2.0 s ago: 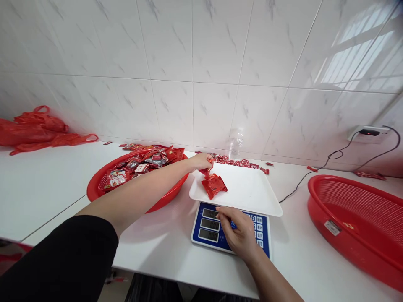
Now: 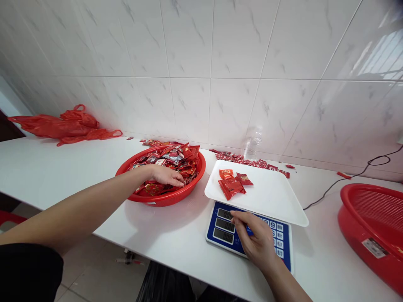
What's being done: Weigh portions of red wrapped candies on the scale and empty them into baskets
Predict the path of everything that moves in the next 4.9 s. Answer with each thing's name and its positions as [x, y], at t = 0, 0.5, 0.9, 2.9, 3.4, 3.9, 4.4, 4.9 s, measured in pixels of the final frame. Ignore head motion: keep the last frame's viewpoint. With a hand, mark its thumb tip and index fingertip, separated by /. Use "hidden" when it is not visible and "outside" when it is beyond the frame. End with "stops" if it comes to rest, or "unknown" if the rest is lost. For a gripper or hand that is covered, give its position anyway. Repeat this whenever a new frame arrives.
red and white candy packet with yellow lettering: hidden hidden [203, 159] [219, 168] stops
left hand: [183, 188]/[185, 187] [177, 182]/[173, 184] [199, 151]/[198, 154] unknown
right hand: [237, 222]/[230, 215] [237, 222]/[230, 214] [237, 219]/[230, 212] [262, 213]/[260, 201] [258, 214]/[257, 201] [255, 213]/[252, 202] [238, 176]/[233, 173] [231, 173]/[226, 164]

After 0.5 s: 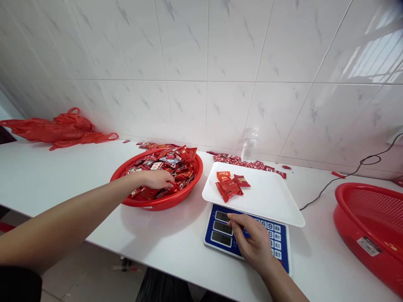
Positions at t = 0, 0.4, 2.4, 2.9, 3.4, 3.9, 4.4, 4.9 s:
red and white candy packet with yellow lettering: hidden [200, 161] [217, 171] stops
left hand: [175, 185]/[170, 188] [196, 154]/[195, 157] unknown
right hand: [235, 224]/[228, 217] [235, 222]/[228, 215] [259, 215]/[257, 203] [256, 216]/[255, 204] [252, 216]/[250, 204] [235, 178]/[231, 176] [229, 175]/[223, 166] [225, 175]/[222, 163]

